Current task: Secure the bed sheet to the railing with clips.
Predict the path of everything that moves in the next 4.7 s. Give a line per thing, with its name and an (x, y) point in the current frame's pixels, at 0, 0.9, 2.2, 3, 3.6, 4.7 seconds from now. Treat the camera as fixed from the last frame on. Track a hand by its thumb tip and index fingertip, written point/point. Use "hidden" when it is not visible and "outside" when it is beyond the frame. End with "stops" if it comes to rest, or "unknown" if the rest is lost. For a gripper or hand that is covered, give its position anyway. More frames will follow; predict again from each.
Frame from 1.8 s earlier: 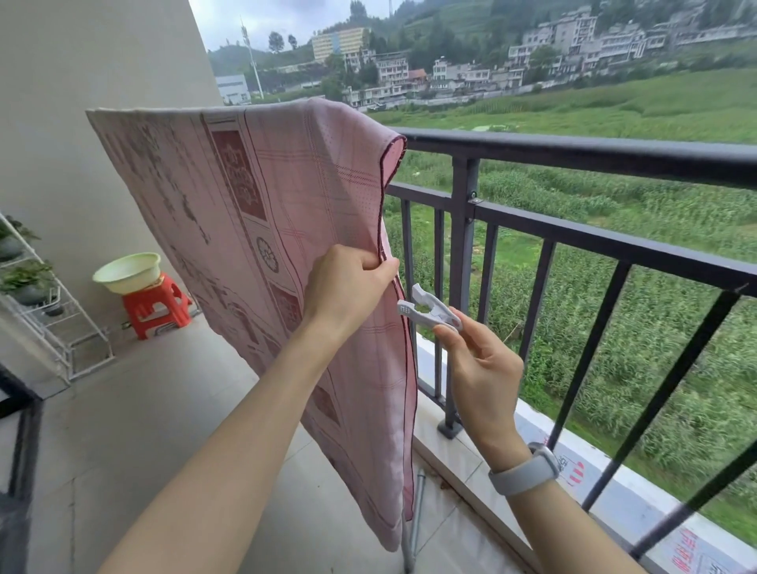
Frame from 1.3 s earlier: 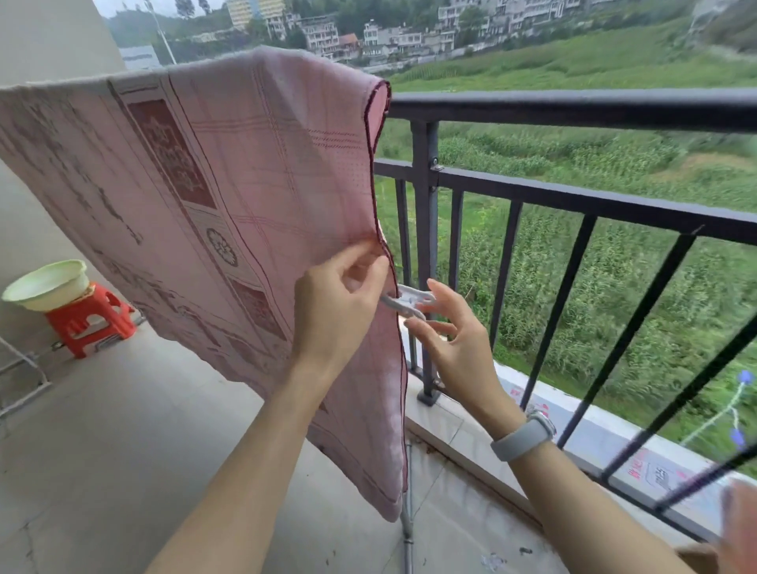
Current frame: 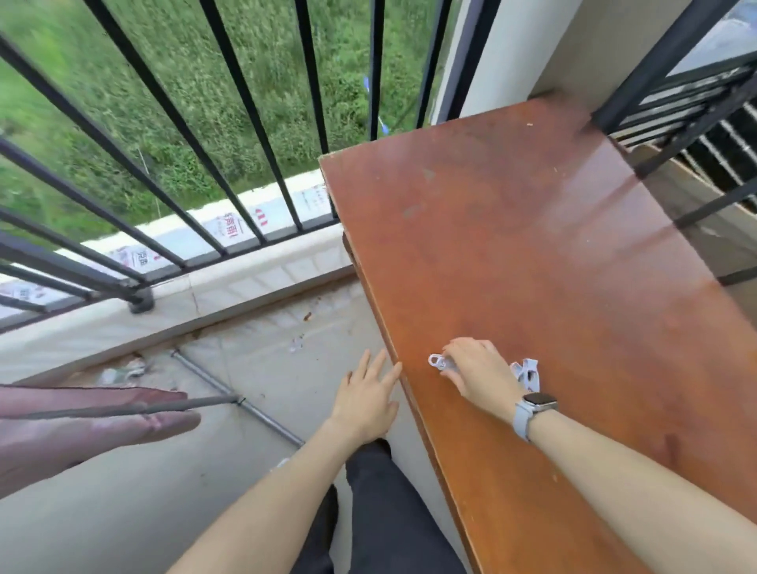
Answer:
light gray plastic clip: (442, 362) outside outside outside outside outside
light gray plastic clip: (517, 373) hidden hidden hidden hidden (470, 373)
pink floral bed sheet: (71, 432) (71, 432) hidden hidden outside outside
left hand: (395, 395)/(397, 356) outside outside outside outside (419, 404)/(415, 369)
right hand: (448, 382)/(451, 368) outside outside outside (40, 404)/(44, 359) (468, 379)/(474, 372)

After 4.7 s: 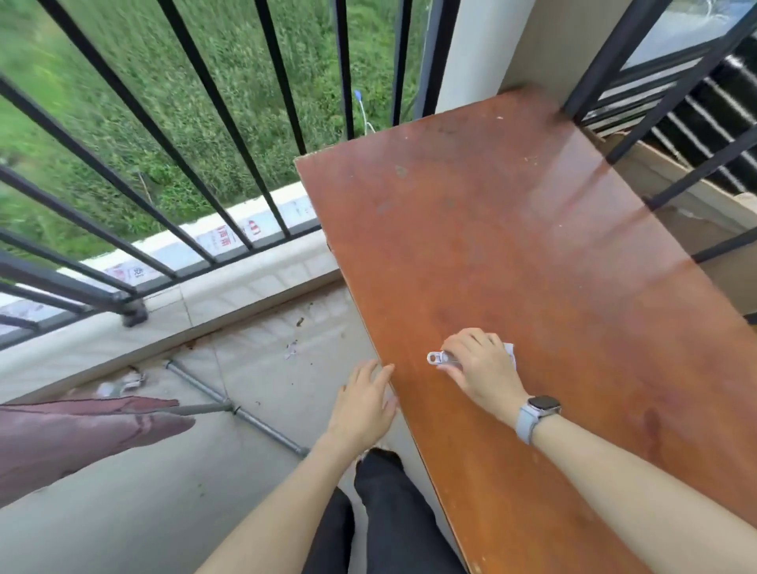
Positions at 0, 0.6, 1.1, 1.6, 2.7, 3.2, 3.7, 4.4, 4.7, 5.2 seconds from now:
light gray plastic clip: (442, 357) outside hidden hidden hidden hidden hidden hidden hidden hidden
left hand: (394, 391)/(390, 357) outside unknown
right hand: (441, 363)/(448, 356) outside unknown

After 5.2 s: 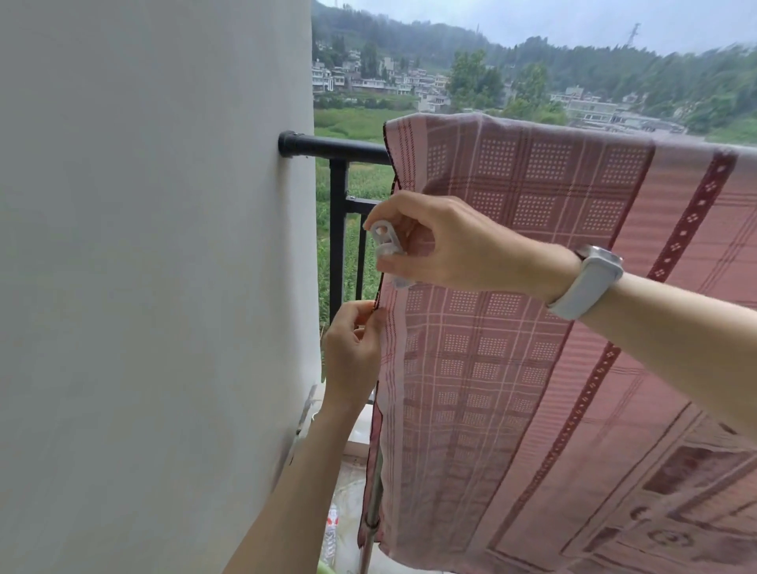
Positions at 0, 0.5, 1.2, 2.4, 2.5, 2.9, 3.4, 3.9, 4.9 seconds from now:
light gray plastic clip: (390, 251) (384, 284) (385, 294) stops
pink floral bed sheet: (580, 349) (588, 347) outside stops
left hand: (380, 307)/(384, 305) (388, 310)/(384, 312) (428, 342)/(400, 313) outside outside outside outside outside outside
right hand: (372, 260)/(365, 223) (363, 270)/(369, 265) (505, 330)/(483, 295) outside outside unknown

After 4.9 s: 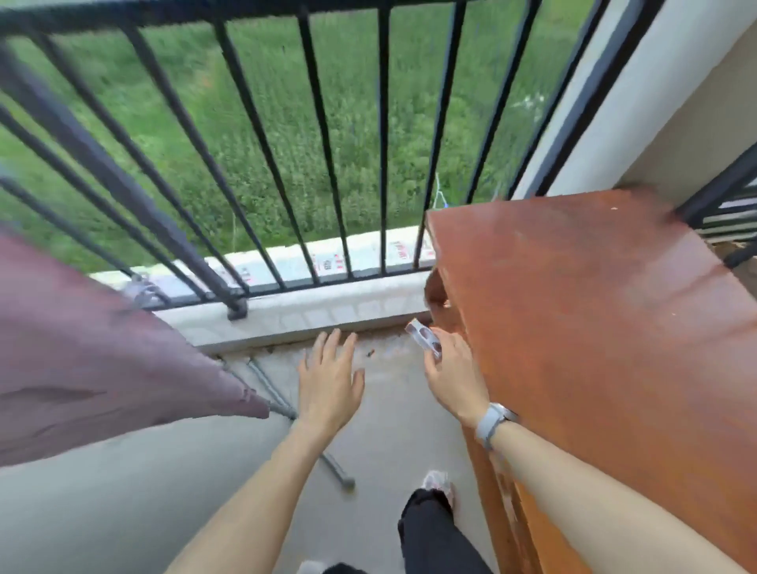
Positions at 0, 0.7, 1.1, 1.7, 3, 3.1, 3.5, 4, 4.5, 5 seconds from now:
light gray plastic clip: (425, 337) outside hidden hidden outside outside outside outside hidden hidden
pink floral bed sheet: (89, 361) (89, 361) (89, 361) (89, 361) outside outside outside outside hidden hidden
left hand: (358, 386)/(350, 350) outside unknown
right hand: (430, 352)/(427, 332) outside unknown

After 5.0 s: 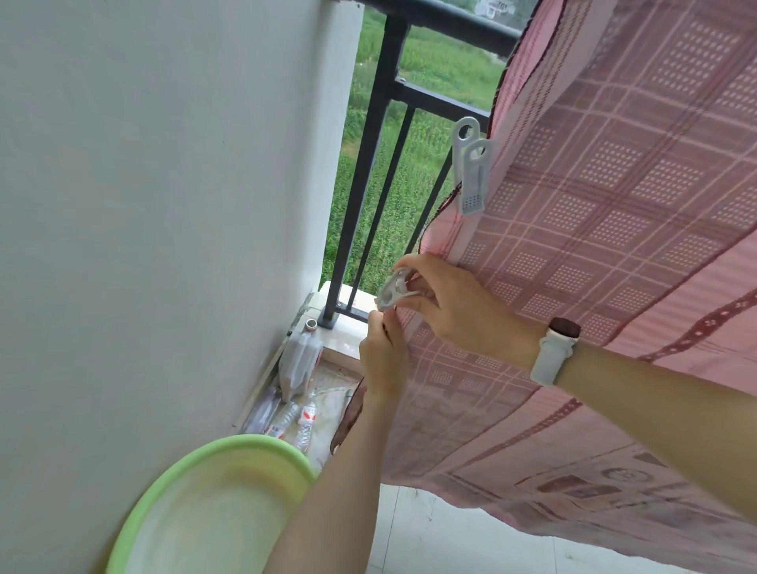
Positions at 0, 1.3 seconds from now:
light gray plastic clip: (395, 290) (388, 342)
pink floral bed sheet: (603, 284) (588, 295)
left hand: (387, 305)/(396, 325) (378, 358)/(377, 365)
right hand: (393, 296)/(389, 260) (389, 363)/(368, 322)

